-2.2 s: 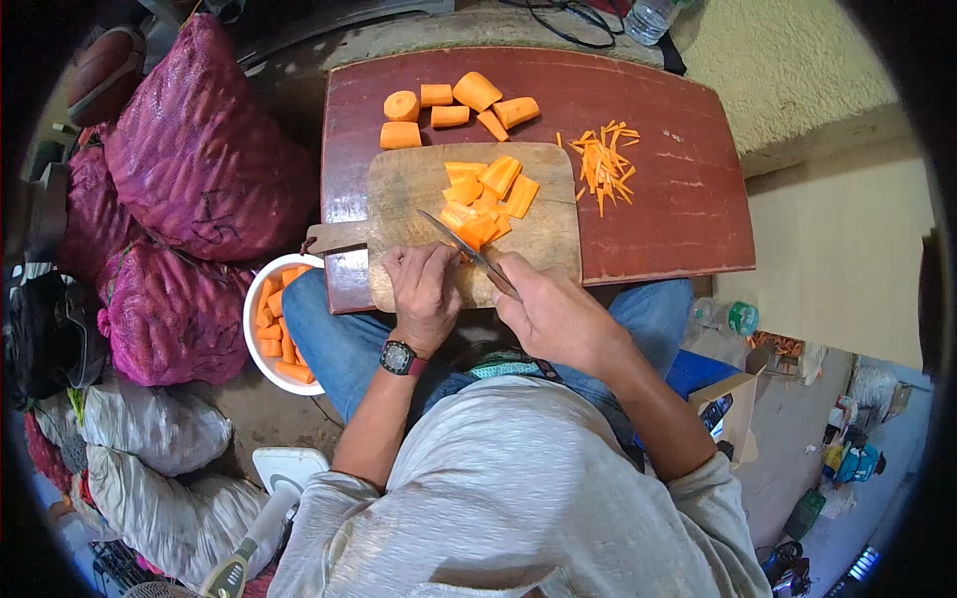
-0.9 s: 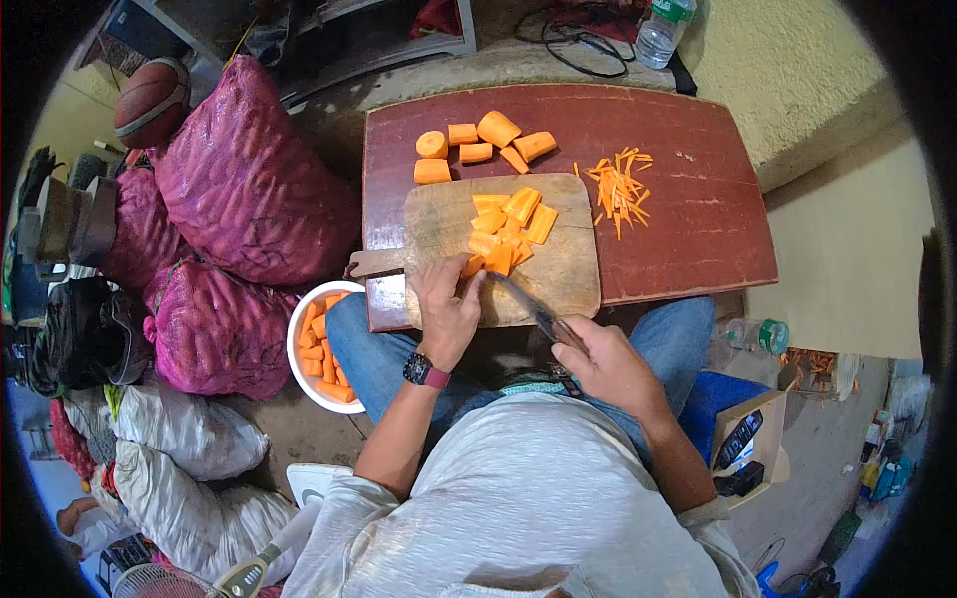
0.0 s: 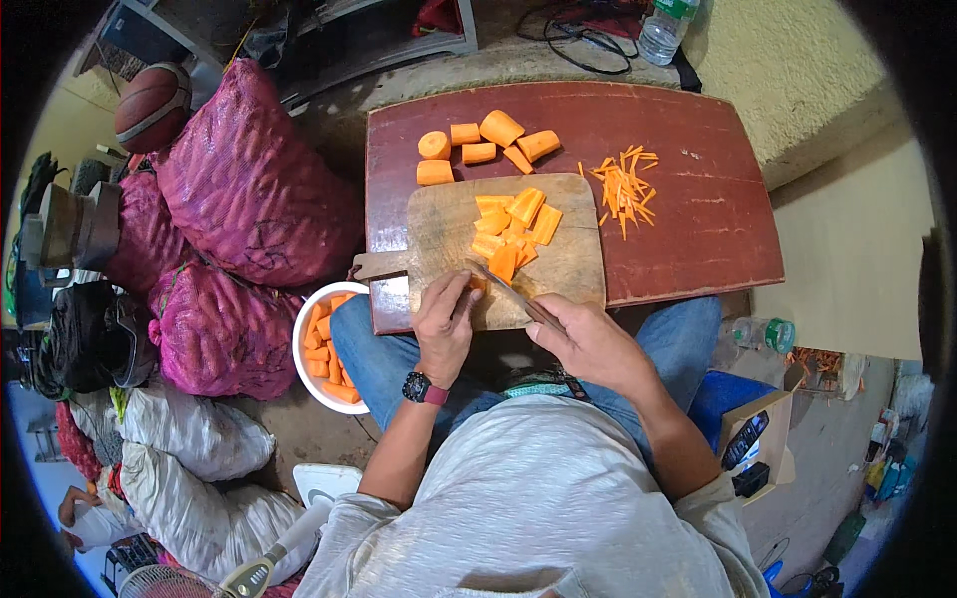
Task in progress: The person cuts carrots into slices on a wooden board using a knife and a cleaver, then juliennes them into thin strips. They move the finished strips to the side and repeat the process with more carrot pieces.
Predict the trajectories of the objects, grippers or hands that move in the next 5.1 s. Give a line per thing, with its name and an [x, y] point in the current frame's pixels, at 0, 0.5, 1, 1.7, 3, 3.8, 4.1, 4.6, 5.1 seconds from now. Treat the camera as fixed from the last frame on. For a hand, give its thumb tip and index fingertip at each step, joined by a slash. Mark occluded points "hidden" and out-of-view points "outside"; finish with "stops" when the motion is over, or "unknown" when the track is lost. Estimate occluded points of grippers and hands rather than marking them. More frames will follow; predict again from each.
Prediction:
cleaver with wooden handle: [513, 295] [513, 303] [513, 305] [542, 263] [553, 284] [608, 252] [560, 247] [553, 217] [544, 290]
small carrot piece: [476, 283] [474, 283] [478, 285] [498, 254] hidden hidden hidden hidden hidden
pile of carrot slices: [514, 229] [514, 229] [514, 229] [514, 229] [519, 223] [520, 221] [523, 217] [494, 190] [487, 191]
left hand: [475, 293]/[466, 272] [476, 292]/[464, 275] [479, 296]/[467, 281] [495, 269]/[489, 252] [478, 249]/[476, 221] [514, 266]/[497, 209] [519, 255]/[508, 203] [505, 239]/[484, 177] [470, 236]/[461, 205]
right hand: [532, 332]/[537, 321] [536, 343]/[541, 332] [531, 347]/[541, 336] [565, 314]/[573, 289] [578, 315]/[580, 299] [614, 295]/[618, 262] [551, 279]/[564, 239] [550, 255]/[558, 215] [583, 322]/[562, 281]

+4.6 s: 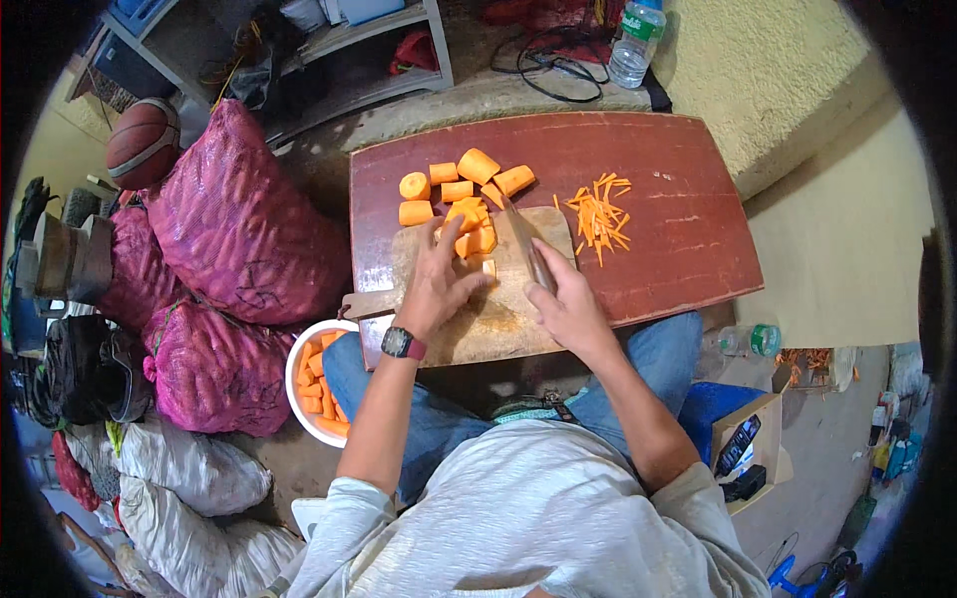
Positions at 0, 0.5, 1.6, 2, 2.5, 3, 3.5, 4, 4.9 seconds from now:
cleaver with wooden handle: [529, 250] [524, 320] [521, 305] [523, 300] [522, 300] [521, 304] [520, 309] [506, 317] [493, 315]
thick peeled carrot chunk: [416, 212] [416, 212] [416, 212] [418, 211] [405, 231] [448, 305] [452, 307] [464, 310] [460, 312]
left hand: [485, 273]/[462, 215] [451, 272]/[441, 243] [438, 269]/[428, 247] [429, 214]/[402, 195] [419, 240]/[394, 218] [463, 322]/[449, 287] [468, 323]/[452, 300] [478, 332]/[472, 305] [478, 341]/[475, 312]
right hand: [527, 286]/[534, 247] [563, 348]/[541, 311] [535, 341]/[513, 319] [529, 339]/[520, 308] [531, 341]/[522, 307] [551, 347]/[543, 316] [555, 353]/[549, 327] [542, 359]/[534, 323] [515, 353]/[512, 322]

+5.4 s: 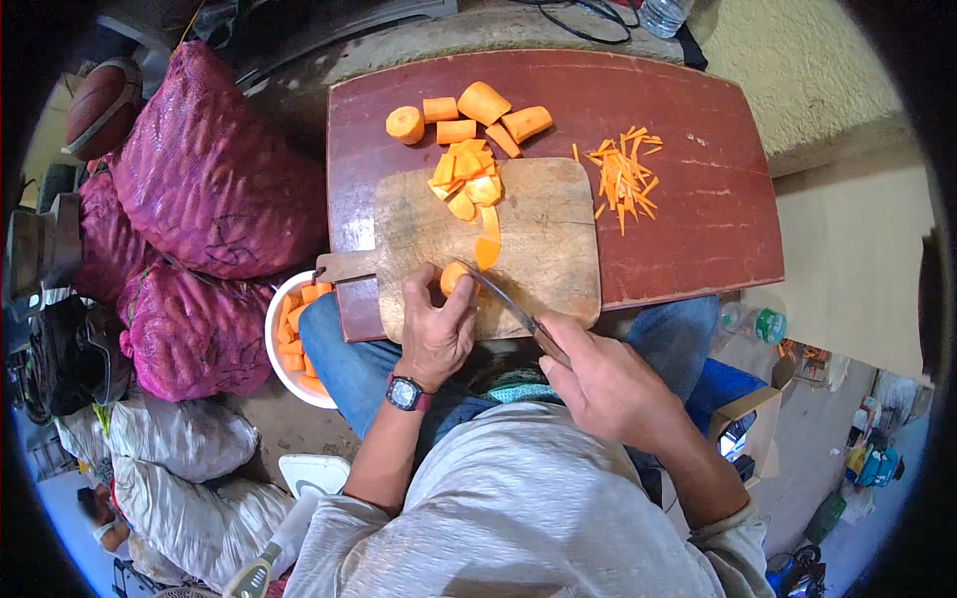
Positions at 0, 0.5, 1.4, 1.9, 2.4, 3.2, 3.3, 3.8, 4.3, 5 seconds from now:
cleaver with wooden handle: [516, 309] [480, 273] [496, 286] [500, 291] [479, 281] [477, 279] [470, 274] [489, 293] [480, 279] [500, 309]
right hand: [547, 364]/[546, 318] [505, 322]/[506, 286] [521, 338]/[520, 296] [527, 344]/[529, 304] [502, 327]/[501, 293] [502, 328]/[501, 291] [491, 317]/[489, 282] [522, 348]/[521, 311] [502, 324]/[503, 289] [529, 366]/[529, 329]

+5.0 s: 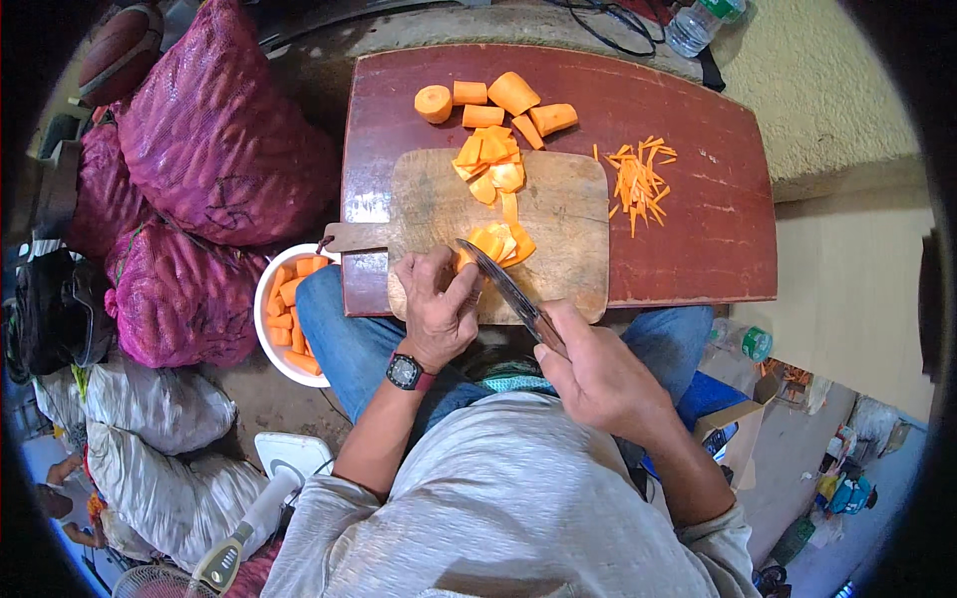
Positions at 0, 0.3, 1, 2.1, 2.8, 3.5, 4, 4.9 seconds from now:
cleaver with wooden handle: [511, 293] [488, 266] [506, 291] [497, 286] [483, 281] [512, 226] [533, 278] [533, 278]
thick peeled carrot chunk: [462, 260] [464, 261] [462, 259] [462, 261] [458, 263] [462, 267] [461, 278] [469, 278]
right hand: [538, 351]/[540, 315] [513, 314]/[513, 284] [533, 347]/[538, 318] [528, 337]/[532, 308] [509, 336]/[522, 316] [527, 277]/[524, 243] [614, 317]/[628, 276] [632, 301]/[636, 263]

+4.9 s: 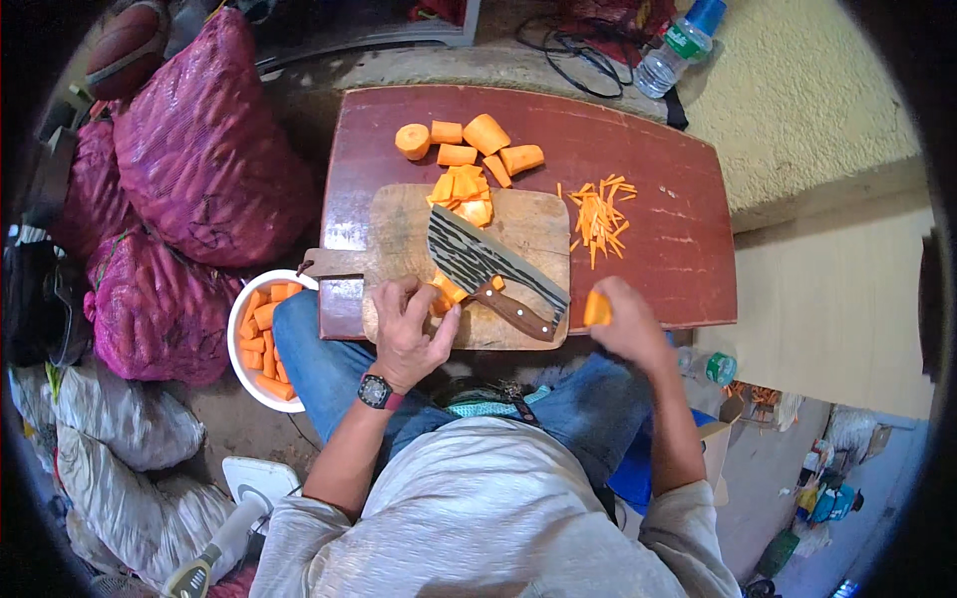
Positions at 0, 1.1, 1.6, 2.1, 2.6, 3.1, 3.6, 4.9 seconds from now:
cleaver with wooden handle: [490, 271] [490, 271] [490, 271] [490, 271] [490, 271] [507, 319] [522, 399] [477, 350]
wooden cutting board: [467, 268] [467, 268] [470, 295] [472, 301] [483, 314] stops
thick peeled carrot chunk: [438, 303] [432, 325] [430, 319] [432, 324] [446, 340] [447, 340] [418, 323] [444, 317]
flat carrot slice: [598, 308] [526, 245] [526, 245] [526, 245] [526, 245] [526, 245] [526, 245] hidden
left hand: [450, 312]/[437, 291] [444, 333]/[431, 305] [442, 328]/[427, 300] [447, 332]/[431, 305] [461, 356]/[444, 330] [456, 361]/[442, 331] [435, 344]/[411, 316] [440, 340]/[440, 320]
right hand: [593, 327]/[597, 291] [533, 253]/[544, 226] [571, 328]/[557, 322] [570, 300]/[523, 286] [592, 331]/[559, 324] [521, 375]/[518, 323] [570, 406]/[573, 395] [515, 414]/[515, 362]

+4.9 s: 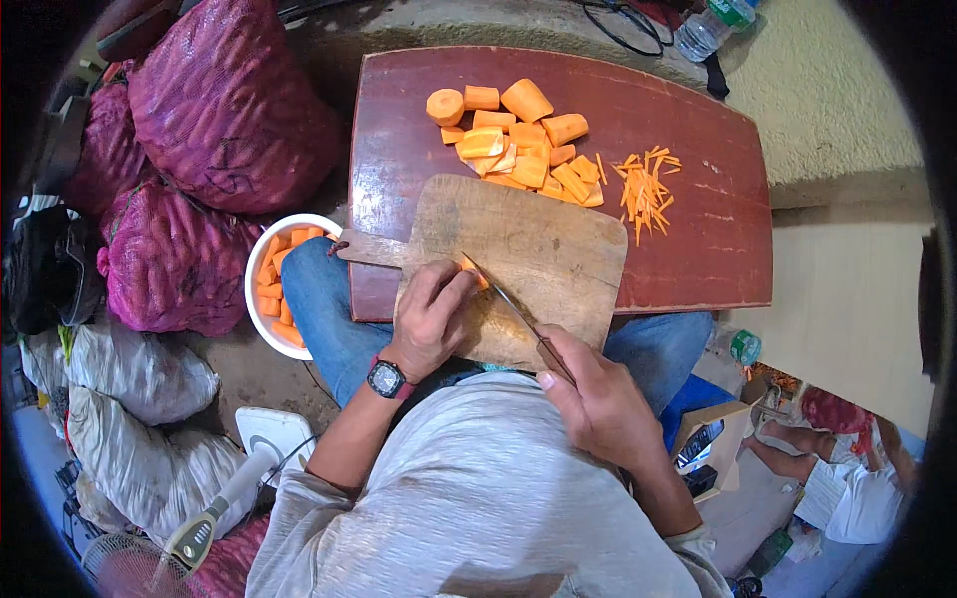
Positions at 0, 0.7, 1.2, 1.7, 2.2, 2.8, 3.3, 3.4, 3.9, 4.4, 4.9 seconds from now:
cleaver with wooden handle: [516, 312] [502, 304] [487, 287] [494, 295] [493, 297] [500, 300] [491, 291] [489, 291] [548, 274] [538, 323] [539, 270]
thick peeled carrot chunk: [473, 272] [467, 273] [467, 275] [465, 278] [465, 277] [462, 281] [463, 278] [463, 279] [472, 275] [448, 273] [453, 294]
small stack of carrot slices: hidden hidden [494, 260] [494, 260] [494, 260] [494, 260] [494, 260] [494, 260] [494, 260] [494, 260] [509, 235]
left hand: [467, 295]/[469, 274] [460, 305]/[468, 272] [467, 303]/[473, 275] [456, 296]/[466, 273] [456, 300]/[466, 273] [445, 291]/[456, 272] [448, 291]/[459, 276] [446, 288]/[458, 276] [481, 291]/[473, 262] [452, 296]/[438, 269] [457, 308]/[438, 287]
right hand: [543, 381]/[547, 325] [532, 370]/[535, 333] [508, 337]/[514, 307] [527, 352]/[532, 318] [516, 355]/[525, 325] [516, 349]/[523, 329] [517, 339]/[522, 312] [515, 338]/[520, 310] [564, 321]/[571, 304] [560, 365]/[567, 345] [569, 285]/[567, 267]

